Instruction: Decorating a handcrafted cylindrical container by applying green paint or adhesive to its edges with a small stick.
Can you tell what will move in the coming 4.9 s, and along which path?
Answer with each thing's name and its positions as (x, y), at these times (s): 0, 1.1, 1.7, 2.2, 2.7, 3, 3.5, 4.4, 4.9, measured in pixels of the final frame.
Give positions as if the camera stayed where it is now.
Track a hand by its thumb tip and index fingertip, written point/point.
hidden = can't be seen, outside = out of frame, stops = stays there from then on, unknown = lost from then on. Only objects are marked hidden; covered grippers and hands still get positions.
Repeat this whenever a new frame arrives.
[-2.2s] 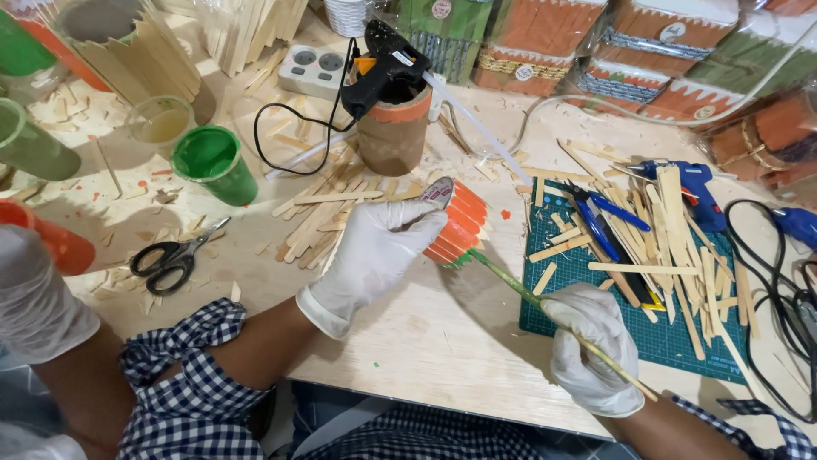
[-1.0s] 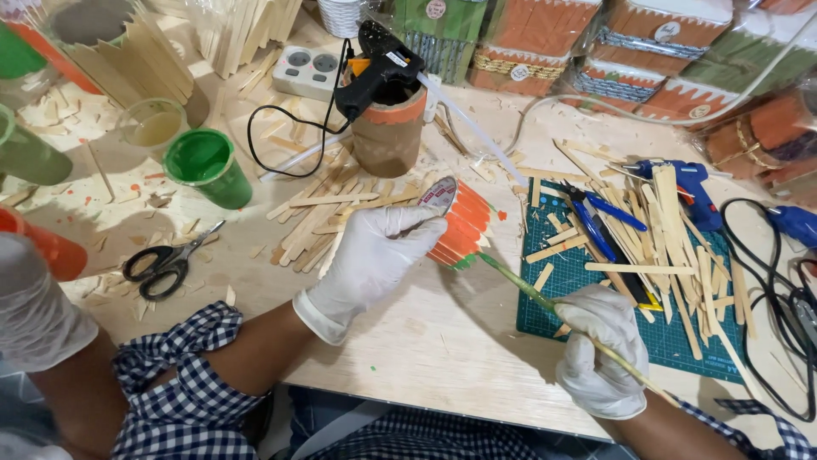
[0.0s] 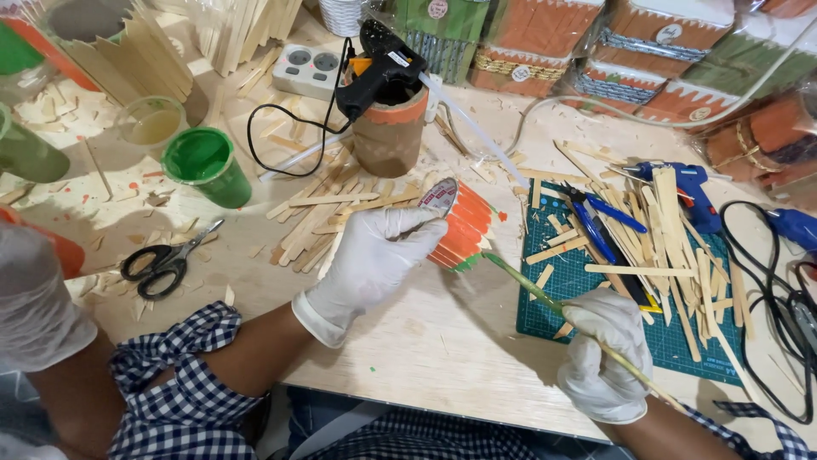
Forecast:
left hand: (442, 231)/(444, 213) (442, 231)/(444, 208) (442, 233)/(445, 212) (443, 234)/(446, 211) (444, 237)/(449, 220) (446, 239)/(447, 218) (449, 242)/(451, 219) (451, 246)/(453, 226) (451, 248)/(454, 225)
right hand: (587, 326)/(568, 315) (581, 330)/(569, 320) (575, 335)/(562, 320) (584, 326)/(566, 319) (605, 341)/(585, 323) (589, 340)/(578, 322) (597, 341)/(581, 321) (593, 338)/(575, 319) (595, 340)/(577, 316)

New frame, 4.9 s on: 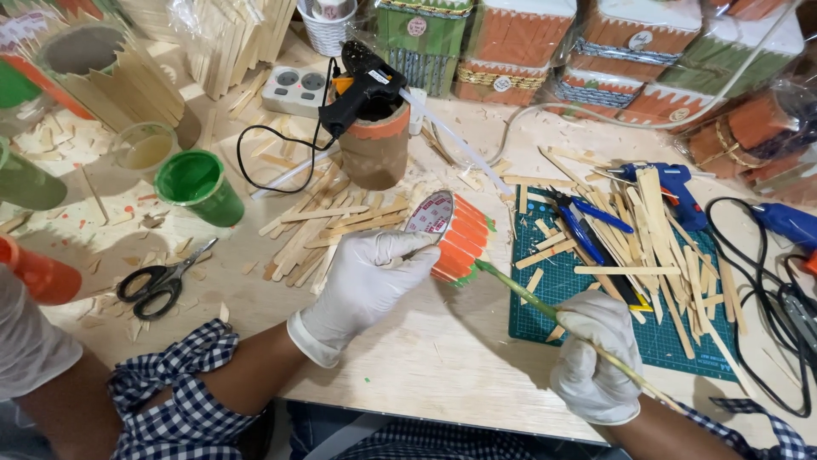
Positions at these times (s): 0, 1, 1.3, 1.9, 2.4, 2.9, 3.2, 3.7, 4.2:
thin green-stained paintbrush: (577, 333) (587, 341) (579, 333) (583, 306) (592, 312) (595, 317) (599, 319) (588, 317) (585, 320)
right hand: (580, 341)/(563, 318) (593, 342)/(571, 327) (580, 331)/(562, 319) (591, 313)/(594, 303) (594, 315)/(589, 300) (598, 313)/(591, 303) (606, 322)/(594, 305) (593, 321)/(578, 302) (592, 328)/(580, 306)

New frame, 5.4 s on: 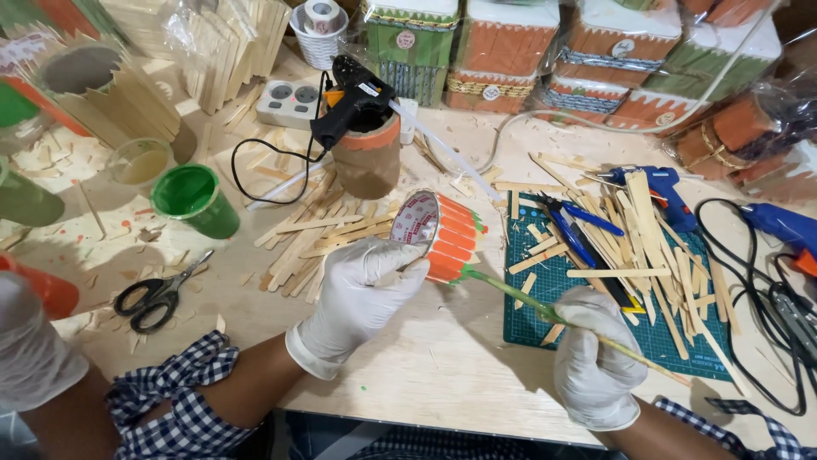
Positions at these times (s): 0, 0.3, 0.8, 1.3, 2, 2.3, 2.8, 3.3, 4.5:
small orange craft-stick container with green tips: (440, 235) (443, 245) (445, 275) (445, 265) (442, 257) (430, 288) (435, 265) stops
thin green-stained paintbrush: (576, 326) (609, 319) (643, 316) (679, 313) (472, 237) (245, 137) (279, 134) (207, 159) (237, 173)
plastic cup of bright green paint: (195, 201) (195, 201) (195, 201) (195, 201) (195, 201) (195, 201) (200, 204) (207, 197) (226, 224)
left hand: (424, 265)/(423, 247) (428, 259)/(429, 239) (441, 273)/(439, 265) (420, 251)/(443, 258) (440, 261)/(439, 261) (428, 263)/(417, 262) (221, 244)/(105, 216) (221, 224)/(151, 202) (238, 248)/(168, 214)
right hand: (578, 327)/(566, 313) (621, 319)/(607, 310) (721, 389)/(679, 372) (694, 317)/(683, 294) (473, 230)/(447, 220) (232, 125)/(230, 153) (265, 110)/(245, 126) (178, 155)/(191, 175) (242, 154)/(247, 183)

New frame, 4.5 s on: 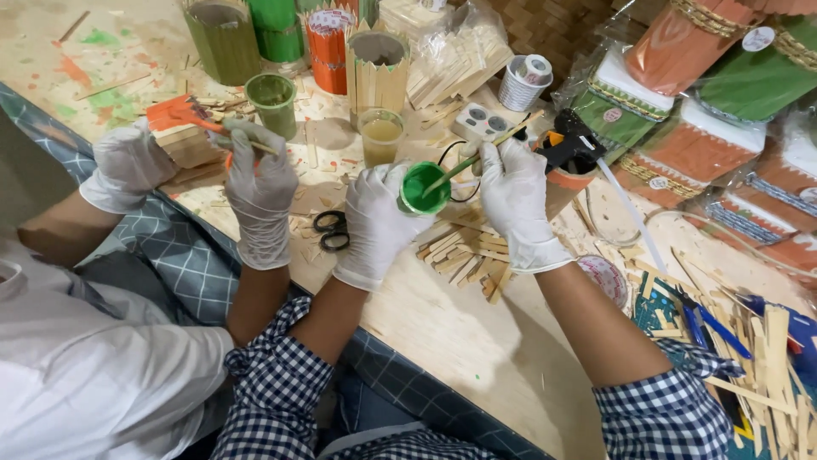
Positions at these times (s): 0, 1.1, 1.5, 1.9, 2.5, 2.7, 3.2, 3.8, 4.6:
small orange craft-stick container with green tips: (601, 284) (601, 284) (601, 284) (601, 284) (605, 298) (603, 294) (605, 292) (590, 266) (594, 260)
thin green-stained paintbrush: (475, 157) (572, 163) (727, 252) outside outside outside outside (720, 381) (664, 379)
plastic cup of bright green paint: (424, 190) (415, 175) (407, 172) (400, 176) stops
left hand: (434, 212)/(410, 165) (431, 194)/(401, 157) (433, 189)/(386, 151) (432, 194)/(380, 161) (568, 288)/(582, 297) (591, 296)/(571, 302) (594, 301)/(578, 299) (585, 256)/(590, 248) (580, 258)/(586, 251)
right hand: (487, 146)/(478, 167) (581, 152)/(552, 155) (753, 251)/(730, 235) outside outside outside outside (723, 386)/(723, 373) (662, 385)/(656, 373)

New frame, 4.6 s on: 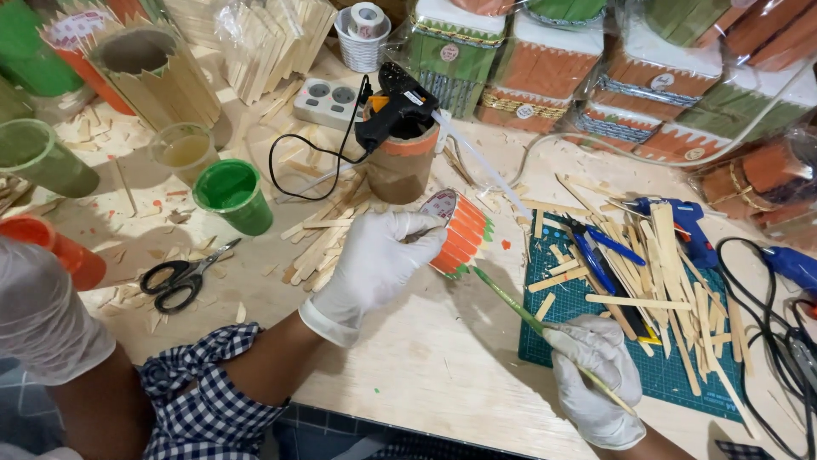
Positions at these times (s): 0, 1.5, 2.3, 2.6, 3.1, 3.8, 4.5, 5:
small orange craft-stick container with green tips: (457, 233) (457, 231) (459, 223) (469, 223) (475, 225) (464, 223) stops
thin green-stained paintbrush: (554, 340) (552, 335) (589, 307) (645, 273) (605, 287) (582, 290) stops
left hand: (439, 237)/(447, 225) (442, 234)/(450, 226) (452, 227)/(446, 212) (462, 227)/(456, 214) (469, 227)/(465, 214) (456, 223)/(451, 211) stops
right hand: (553, 347)/(546, 335) (553, 340)/(545, 325) (591, 313)/(582, 300) (654, 283)/(646, 264) (623, 293)/(613, 282) (586, 296)/(577, 288) (589, 294)/(581, 285) (581, 296)/(574, 287)

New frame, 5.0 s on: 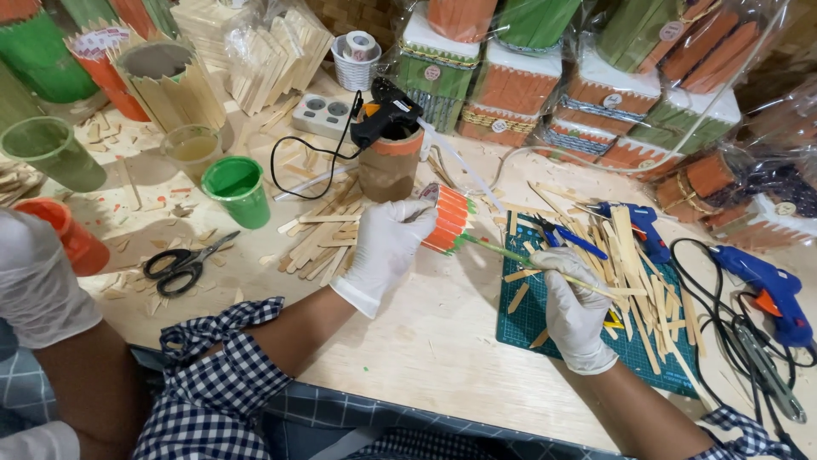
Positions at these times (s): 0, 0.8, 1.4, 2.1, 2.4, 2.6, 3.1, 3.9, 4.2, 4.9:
thin green-stained paintbrush: (543, 266) (543, 267) (543, 267) (551, 267) (549, 267) (554, 267) (562, 265) (561, 271) (559, 269) (569, 268)
left hand: (439, 212)/(434, 201) (440, 213)/(433, 203) (439, 217)/(433, 205) (442, 214)/(439, 204) (438, 215)/(434, 203) (439, 212)/(434, 201) (447, 219)/(446, 208) stops
right hand: (544, 270)/(538, 263) (545, 271)/(540, 263) (549, 269)/(541, 263) (556, 267)/(547, 260) (554, 268)/(546, 263) (564, 268)/(552, 264) (572, 268)/(563, 262) (567, 272)/(556, 265) (570, 269)/(559, 262) (580, 267)/(568, 263)

